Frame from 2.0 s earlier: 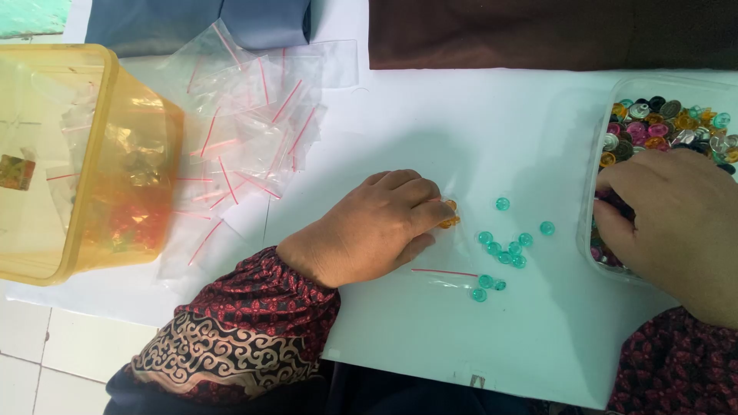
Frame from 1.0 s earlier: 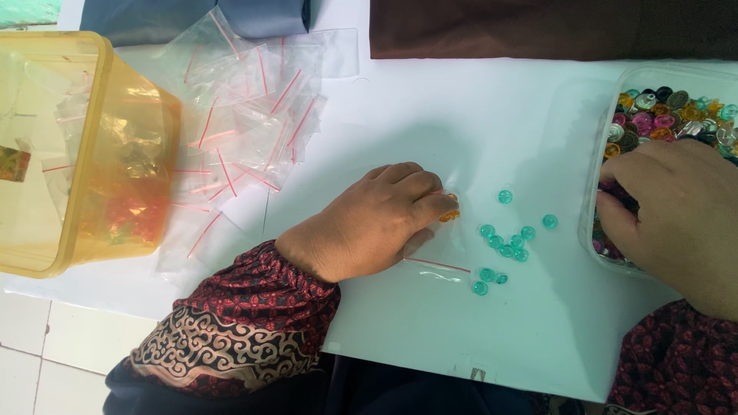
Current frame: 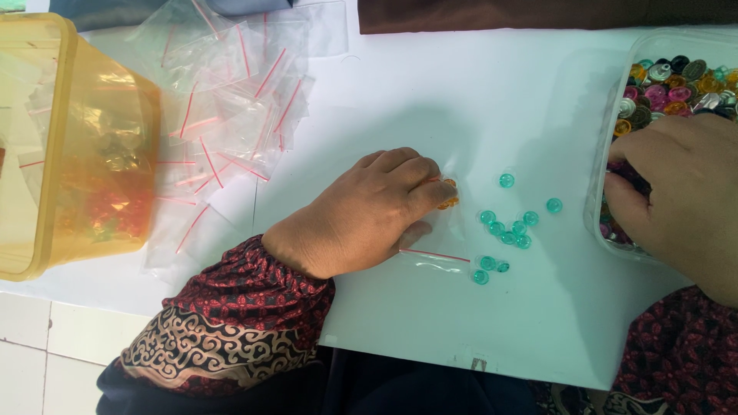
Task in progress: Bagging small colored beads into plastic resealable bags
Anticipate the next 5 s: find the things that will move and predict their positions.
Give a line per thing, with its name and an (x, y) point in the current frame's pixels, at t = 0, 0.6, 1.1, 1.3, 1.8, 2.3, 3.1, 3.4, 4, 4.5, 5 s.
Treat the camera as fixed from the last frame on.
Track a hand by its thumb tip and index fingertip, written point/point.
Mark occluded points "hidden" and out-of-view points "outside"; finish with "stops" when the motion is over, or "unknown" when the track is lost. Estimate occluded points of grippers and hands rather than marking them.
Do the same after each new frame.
clear zip bag with orange beads: (441, 228) (442, 229) (439, 228) (440, 227) (439, 222) (440, 222) (442, 223) (449, 211) (426, 194) (417, 151) (450, 231)
left hand: (416, 225)/(447, 196) (418, 221)/(449, 196) (423, 213)/(444, 192) (420, 220)/(439, 191) (416, 224)/(440, 191) (416, 225)/(440, 195) (426, 226)/(443, 195) (435, 212)/(442, 194) (429, 176)/(436, 129) (411, 150)/(409, 113) (450, 234)/(452, 203)
right hand: (606, 172)/(615, 167) (609, 173)/(618, 168) (610, 170)/(614, 161) (610, 173)/(609, 162) (613, 178)/(613, 163) (644, 157)/(630, 138) (648, 145)/(642, 128) (632, 153)/(629, 136) (476, 255)/(456, 249) (441, 239)/(432, 232) (475, 231)/(475, 221)

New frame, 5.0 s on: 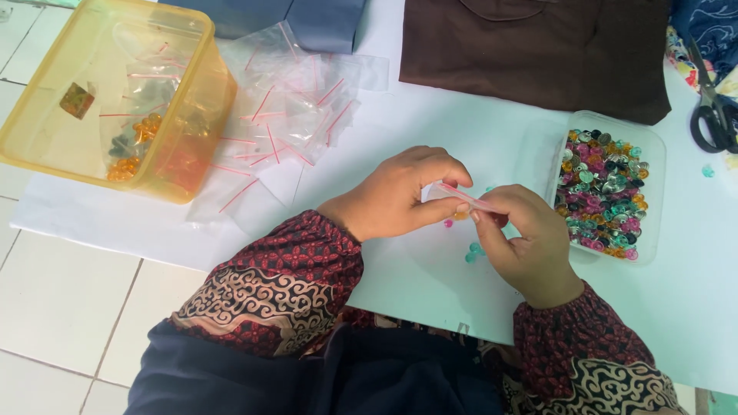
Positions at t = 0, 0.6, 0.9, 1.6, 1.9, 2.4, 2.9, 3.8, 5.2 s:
clear zip bag with orange beads: (460, 204) (463, 301) (448, 298) (451, 295) (447, 253) (424, 227) (416, 201) (420, 207) (411, 195)
left hand: (464, 202)/(468, 182) (448, 305)/(458, 293) (435, 294)/(437, 294) (428, 273)/(429, 283) (425, 239)/(409, 238) (413, 213)/(400, 221) (394, 184)/(403, 177) (428, 205)/(430, 178) (339, 95)/(321, 79)
right hand: (472, 211)/(475, 202) (488, 306)/(484, 295) outside (527, 248)/(510, 258) (487, 221)/(472, 219) (453, 219)/(448, 217) (590, 182)/(595, 171) (475, 228)/(461, 219) (468, 206)/(462, 205)

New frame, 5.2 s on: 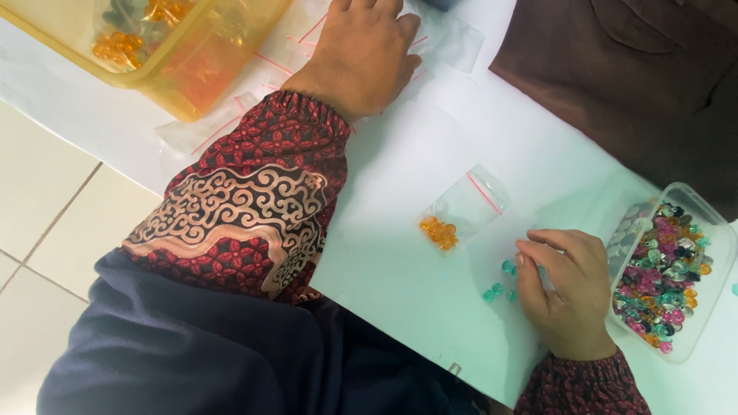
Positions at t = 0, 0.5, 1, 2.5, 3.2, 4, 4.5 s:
empty clear zip bag with red seal: hidden hidden (473, 54) (566, 220) (541, 211) (555, 210) (547, 207)
left hand: (419, 60)/(405, 32) (372, 47)/(390, 40) (445, 50)/(449, 52) (552, 207)/(561, 209) (522, 217)/(534, 206) (526, 207)/(538, 199) (533, 214)/(550, 192)
right hand: (526, 249)/(520, 245) (513, 202)/(505, 197) (555, 254)/(550, 251) (551, 240)/(592, 224) (582, 232)/(583, 232) (585, 228)/(589, 231) (579, 227)/(582, 231)

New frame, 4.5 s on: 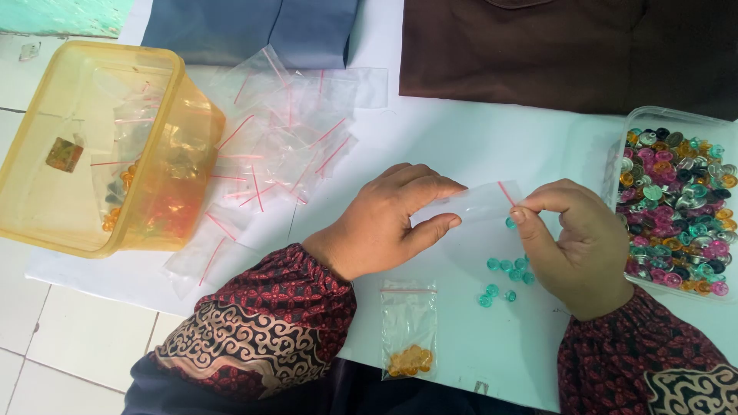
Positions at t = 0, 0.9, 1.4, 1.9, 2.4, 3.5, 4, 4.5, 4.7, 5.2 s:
empty clear zip bag with red seal: (473, 204) (464, 226) (457, 236) (456, 239) (450, 243) (450, 249) (450, 250) (448, 251) stops
left hand: (456, 219)/(461, 192) (460, 228)/(463, 219) (463, 242)/(466, 229) (464, 246)/(464, 229) (452, 252)/(457, 234) (438, 269)/(451, 241) stops
right hand: (519, 208)/(522, 211) (490, 230)/(492, 223) (486, 232)/(487, 228) (471, 241)/(472, 244) (464, 250)/(465, 252) (465, 251)/(470, 255) (465, 253)/(470, 255) (475, 252)/(476, 253) (488, 277)/(486, 279) (502, 272)/(497, 268)

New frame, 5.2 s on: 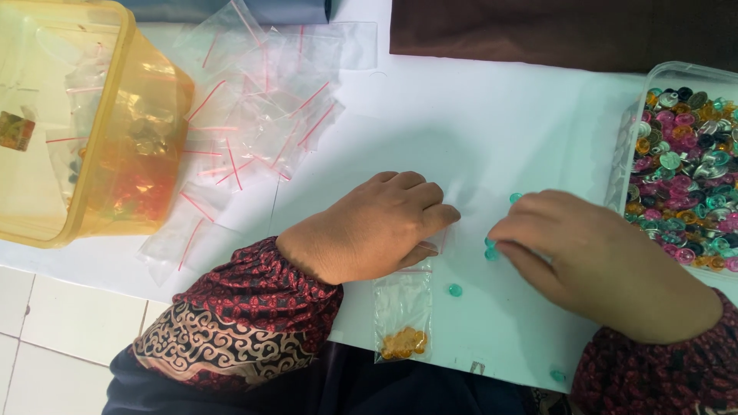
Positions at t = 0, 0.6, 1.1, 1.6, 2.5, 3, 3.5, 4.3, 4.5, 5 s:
empty clear zip bag with red seal: (438, 233) (439, 233) (436, 205) (446, 178) (451, 193) (458, 208) (456, 209) (458, 213) stops
left hand: (429, 254)/(446, 219) (427, 253)/(443, 221) (429, 238)/(441, 197) (425, 235)/(441, 187) (420, 220)/(455, 191) (437, 238)/(450, 202) (420, 224)/(439, 206) (439, 228)/(456, 212) (432, 235)/(449, 214) (426, 247)/(442, 222)
right hand: (502, 253)/(497, 249) (483, 240)/(501, 249) (505, 207)/(489, 193) (500, 205)/(499, 161) (481, 216)/(476, 183) (470, 229)/(467, 201) (469, 228)/(464, 203) (468, 235)/(466, 222) stops

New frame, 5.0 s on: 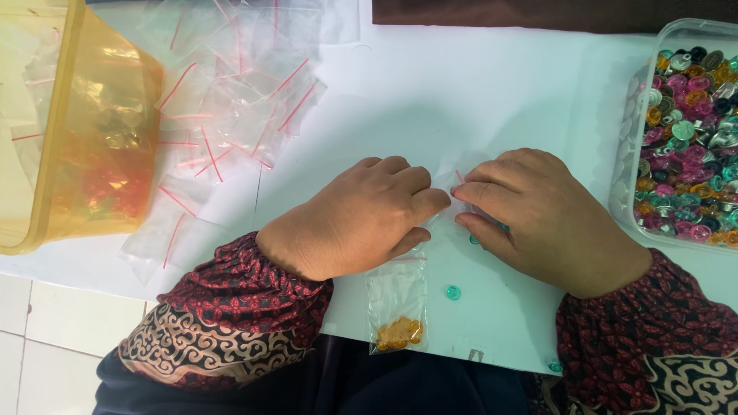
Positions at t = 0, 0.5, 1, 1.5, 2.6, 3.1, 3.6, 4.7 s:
empty clear zip bag with red seal: (450, 198) (449, 198) (450, 198) (449, 198) (455, 203) (454, 202) (449, 197) (463, 185)
right hand: (461, 219)/(457, 201) (463, 220)/(456, 200) (462, 223)/(456, 201) (463, 225)/(455, 202) (497, 188)/(482, 169) (512, 218)/(516, 226) (433, 282)/(451, 256) (482, 218)/(492, 249)

